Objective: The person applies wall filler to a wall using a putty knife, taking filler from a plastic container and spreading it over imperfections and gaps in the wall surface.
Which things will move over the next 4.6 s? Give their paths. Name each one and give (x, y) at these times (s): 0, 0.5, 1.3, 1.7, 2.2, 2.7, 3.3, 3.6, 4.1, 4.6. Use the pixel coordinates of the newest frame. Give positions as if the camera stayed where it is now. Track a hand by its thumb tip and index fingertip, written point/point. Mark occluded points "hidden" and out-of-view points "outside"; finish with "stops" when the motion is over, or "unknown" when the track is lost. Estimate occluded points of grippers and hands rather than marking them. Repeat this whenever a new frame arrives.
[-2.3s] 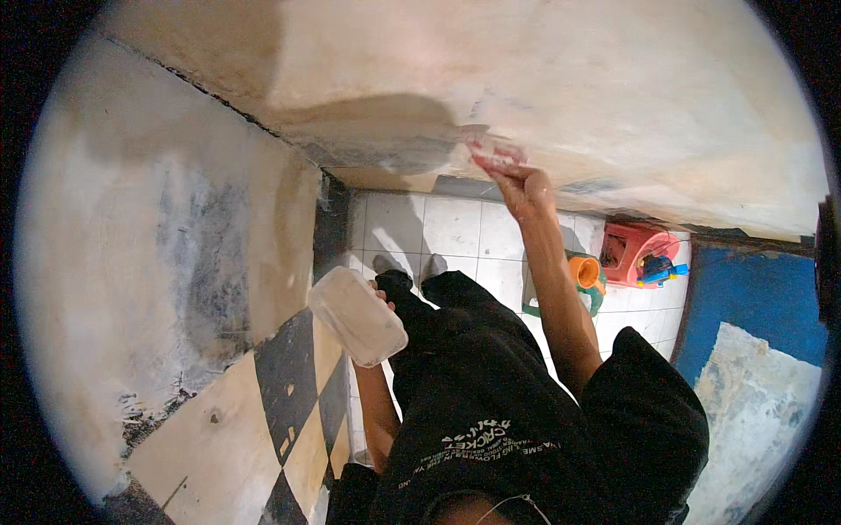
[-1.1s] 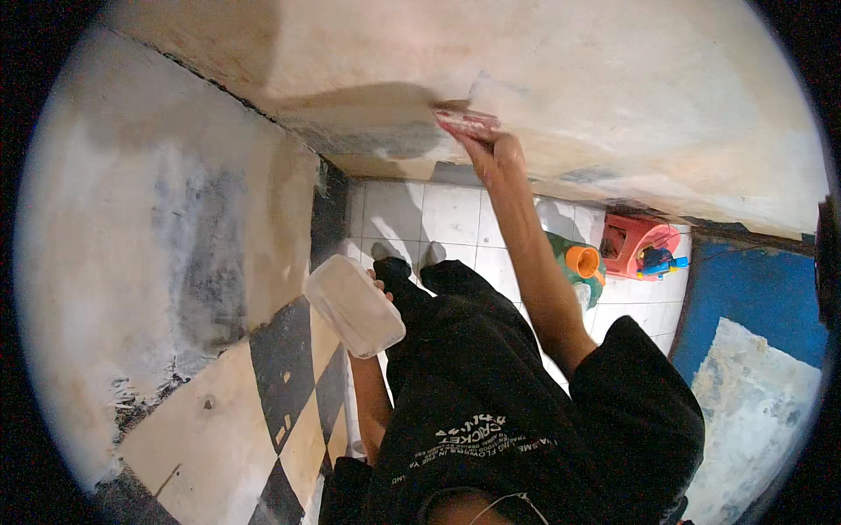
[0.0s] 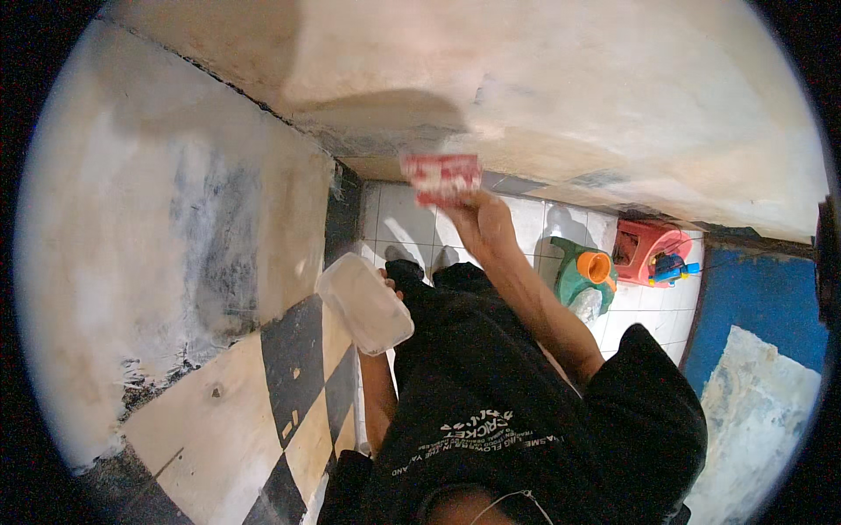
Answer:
red putty knife: (442, 177) (509, 208) (450, 230) (460, 231) (485, 197) (443, 122) (475, 123) (489, 151) (533, 124) (497, 147)
translucent plastic filler container: (365, 303) (432, 225) (453, 225) hidden hidden hidden hidden hidden hidden hidden
left hand: (341, 297)/(371, 267) (396, 212)/(427, 190) (395, 200)/(438, 183) unknown
right hand: (462, 191)/(452, 175) (540, 217)/(546, 197) (472, 215)/(478, 186) (486, 210)/(486, 190) (507, 196)/(497, 197) (440, 129)/(445, 119) (504, 122)/(492, 115) (510, 143)/(498, 136) (546, 119)/(529, 110) (497, 150)/(489, 142)

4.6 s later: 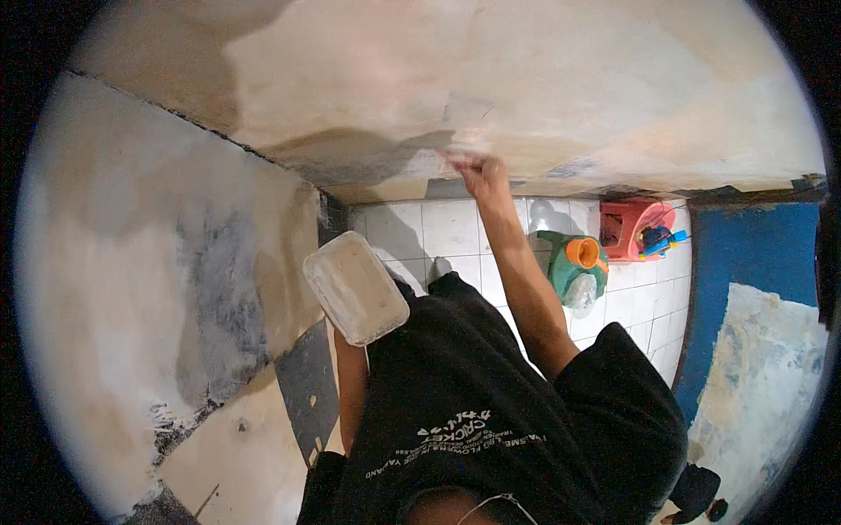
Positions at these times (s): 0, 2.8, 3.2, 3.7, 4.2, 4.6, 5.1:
red putty knife: (465, 156) (462, 168) (504, 175) (479, 148) (507, 163) (533, 172) (494, 156)
translucent plastic filler container: hidden hidden (379, 305) (390, 307) (385, 285) (375, 292) (372, 296)
right hand: (466, 159)/(457, 153) (480, 158)/(470, 155) (509, 172)/(502, 163) (485, 153)/(484, 145) (516, 152)/(507, 149) (546, 169)/(533, 166) (508, 151)/(497, 145)

